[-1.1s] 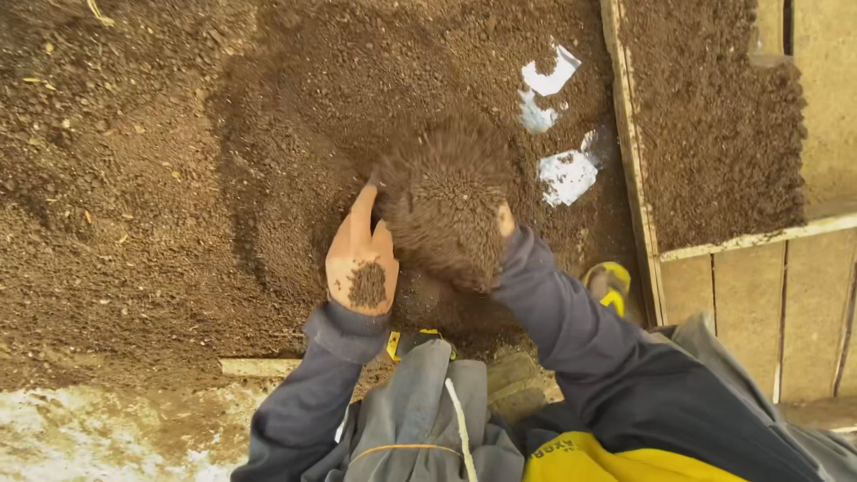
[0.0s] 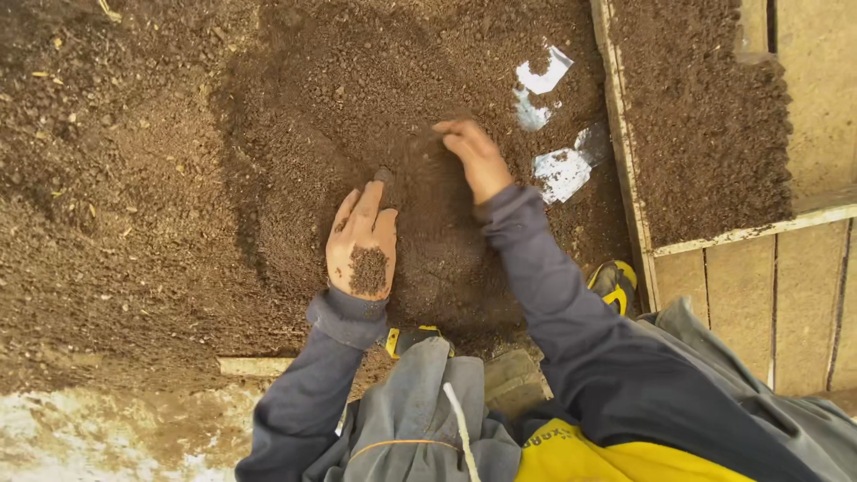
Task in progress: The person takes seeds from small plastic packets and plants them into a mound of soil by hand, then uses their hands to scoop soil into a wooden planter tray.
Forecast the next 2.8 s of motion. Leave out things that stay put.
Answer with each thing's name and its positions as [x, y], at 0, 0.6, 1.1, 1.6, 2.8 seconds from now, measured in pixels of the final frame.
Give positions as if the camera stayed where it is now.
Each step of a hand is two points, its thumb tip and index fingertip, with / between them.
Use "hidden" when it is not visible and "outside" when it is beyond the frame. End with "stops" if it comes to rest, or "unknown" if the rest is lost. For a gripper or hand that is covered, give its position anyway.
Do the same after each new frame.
small soil-filled plastic bag: [384, 183] [393, 211] [519, 189] hidden hidden
empty clear plastic bag: [532, 112] [532, 112] [532, 112] [532, 112] [457, 224]
left hand: [400, 213]/[386, 191] [368, 195]/[347, 172] [438, 187]/[447, 154] [462, 184]/[496, 184] [432, 219]/[433, 218]
right hand: [445, 141]/[443, 124] [396, 205]/[393, 180] [530, 191]/[519, 152] unknown

